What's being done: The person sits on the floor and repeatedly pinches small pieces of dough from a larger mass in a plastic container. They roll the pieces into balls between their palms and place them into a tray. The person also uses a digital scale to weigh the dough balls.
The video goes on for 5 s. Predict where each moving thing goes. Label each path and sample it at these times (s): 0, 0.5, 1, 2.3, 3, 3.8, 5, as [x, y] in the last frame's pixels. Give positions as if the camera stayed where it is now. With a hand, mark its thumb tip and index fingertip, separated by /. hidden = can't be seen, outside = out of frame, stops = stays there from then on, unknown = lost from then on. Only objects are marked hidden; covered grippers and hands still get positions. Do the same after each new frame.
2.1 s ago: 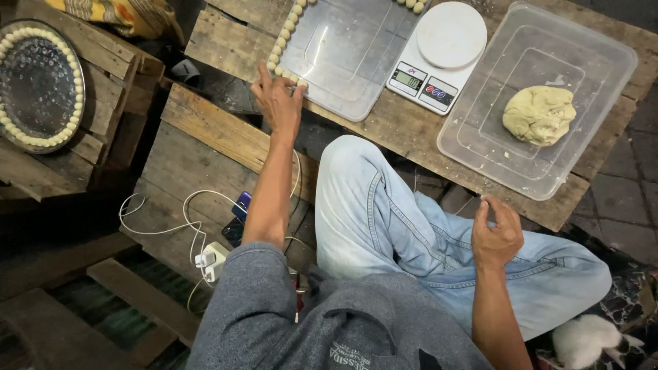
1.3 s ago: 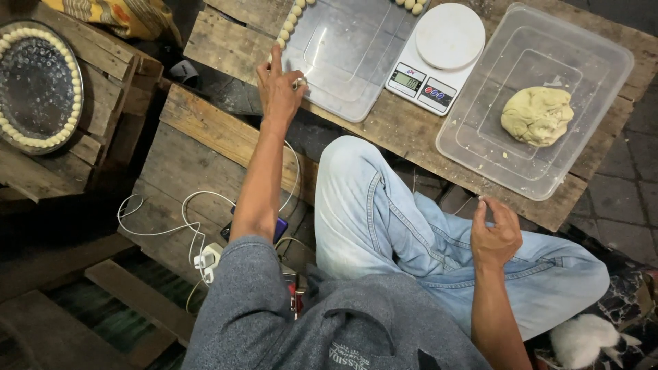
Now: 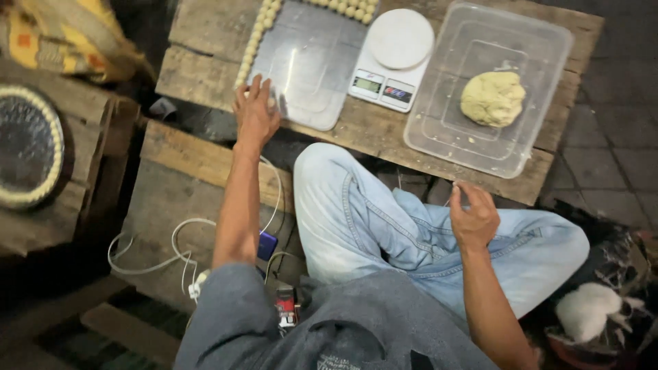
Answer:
small dough ball: hidden hidden hidden [485, 145] [407, 46] [400, 38] [459, 107]
left hand: [276, 114]/[268, 84] [448, 141]/[453, 108] [444, 158]/[452, 138] [455, 146]/[453, 135] [461, 155]/[463, 135] [459, 143]/[453, 145] [433, 62]/[431, 59]
right hand: [459, 186]/[460, 184] [480, 177]/[487, 171] [499, 115]/[525, 111] [482, 146]/[493, 139] [407, 45]/[413, 43] [479, 142]/[476, 133] [469, 130]/[476, 117]

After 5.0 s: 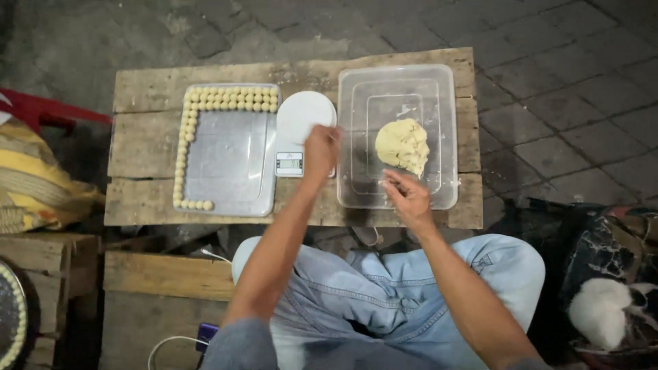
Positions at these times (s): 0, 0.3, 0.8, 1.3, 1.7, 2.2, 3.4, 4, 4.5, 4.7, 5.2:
small dough ball: [373, 165] [392, 177] [398, 172] [392, 168] [401, 176] hidden [395, 171] [397, 172] [397, 169] [398, 176] [399, 169]
left hand: [336, 134]/[334, 131] [388, 170]/[382, 169] [395, 173]/[397, 168] [391, 168]/[393, 162] [394, 172]/[397, 173] [393, 169]/[394, 184] [395, 167]/[395, 162] [392, 164]/[395, 174] [396, 171]/[393, 163] [395, 171]/[396, 160] [395, 165]/[396, 170]
right hand: [384, 186]/[385, 173] [392, 179]/[394, 173] [402, 175]/[405, 167] [396, 171]/[398, 165] [404, 178]/[406, 172] [392, 177]/[397, 171] [394, 174]/[401, 162] [398, 175]/[402, 168] [402, 172]/[404, 167] [402, 177]/[401, 175] [398, 175]/[400, 165]

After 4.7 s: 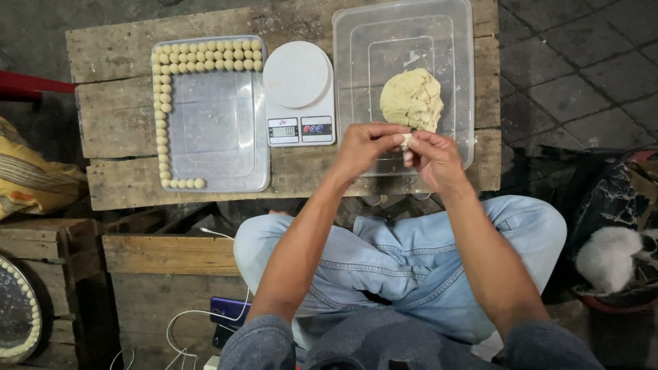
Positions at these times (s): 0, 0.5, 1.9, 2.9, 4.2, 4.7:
left hand: [404, 137]/[404, 123] [404, 130]/[405, 135] [406, 135]/[408, 142] [392, 132]/[423, 118] [385, 137]/[390, 124] [377, 130]/[396, 139]
right hand: [411, 141]/[410, 138] [406, 139]/[408, 128] [411, 144]/[415, 134] [377, 142]/[374, 79] [358, 145]/[396, 117] [323, 164]/[312, 109]

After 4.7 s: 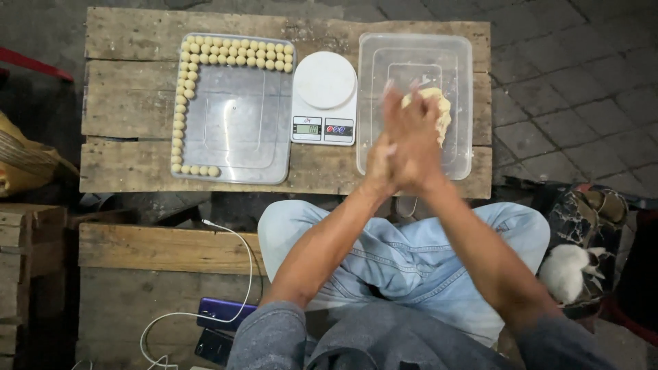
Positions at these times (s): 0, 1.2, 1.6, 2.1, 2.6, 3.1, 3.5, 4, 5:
small dough ball: hidden hidden hidden hidden hidden hidden [434, 151] [420, 150] [434, 146]
left hand: [404, 133]/[416, 144] [218, 178]/[207, 149] [219, 179]/[210, 152] [222, 177]/[221, 171] [394, 174]/[389, 149] [405, 168]/[402, 165] [406, 168]/[404, 164] [409, 154]/[412, 150] [428, 151]/[426, 147]
right hand: [380, 146]/[379, 95] [469, 174]/[454, 168] [467, 172]/[453, 169] [461, 171]/[453, 169] [430, 140]/[450, 131] [436, 144]/[440, 140] [431, 157]/[436, 151] [423, 155]/[428, 149] [437, 143]/[443, 143]

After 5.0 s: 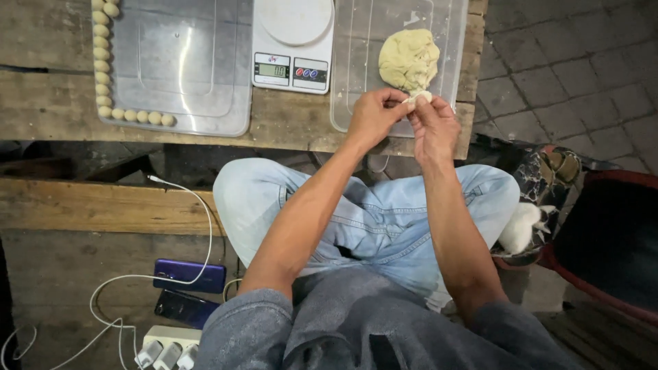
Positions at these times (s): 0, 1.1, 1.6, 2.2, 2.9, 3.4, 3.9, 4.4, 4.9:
small dough ball: [417, 100] hidden [319, 0] outside [303, 8] [404, 59] [411, 61] [405, 75] [408, 62]
left hand: [412, 106]/[410, 101] [425, 44]/[419, 22] [318, 1]/[311, 1] outside [295, 15]/[297, 8] [417, 57]/[415, 48] [424, 50]/[425, 38] [412, 62]/[410, 67] [425, 53]/[423, 52]
right hand: [421, 97]/[428, 97] [438, 52]/[442, 49] [456, 41]/[450, 40] [444, 46]/[434, 46] [408, 69]/[403, 65] [408, 67]/[411, 55] [413, 65]/[417, 58] [419, 73]/[422, 57] [417, 58]/[424, 53]

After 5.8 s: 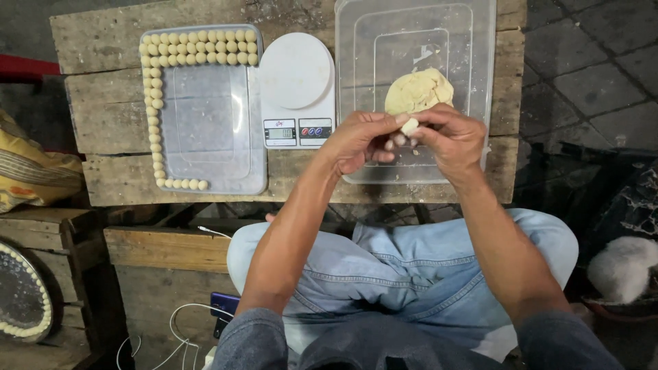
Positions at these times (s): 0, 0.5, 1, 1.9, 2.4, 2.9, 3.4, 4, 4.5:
small dough ball: [409, 126] [406, 116] [409, 114] [415, 137] [418, 149] hidden hidden hidden hidden
left hand: [405, 116]/[408, 127] [401, 111]/[401, 111] [409, 108]/[406, 100] [407, 109]/[412, 111] [422, 139]/[424, 158] [418, 276]/[425, 290] [331, 333]/[386, 290] outside/[410, 350] [365, 338]/[388, 316]
right hand: [410, 129]/[417, 115] [406, 118]/[407, 115] [408, 119]/[414, 109] [402, 123]/[404, 114] [414, 160]/[423, 151] [409, 335]/[408, 280] outside outside outside

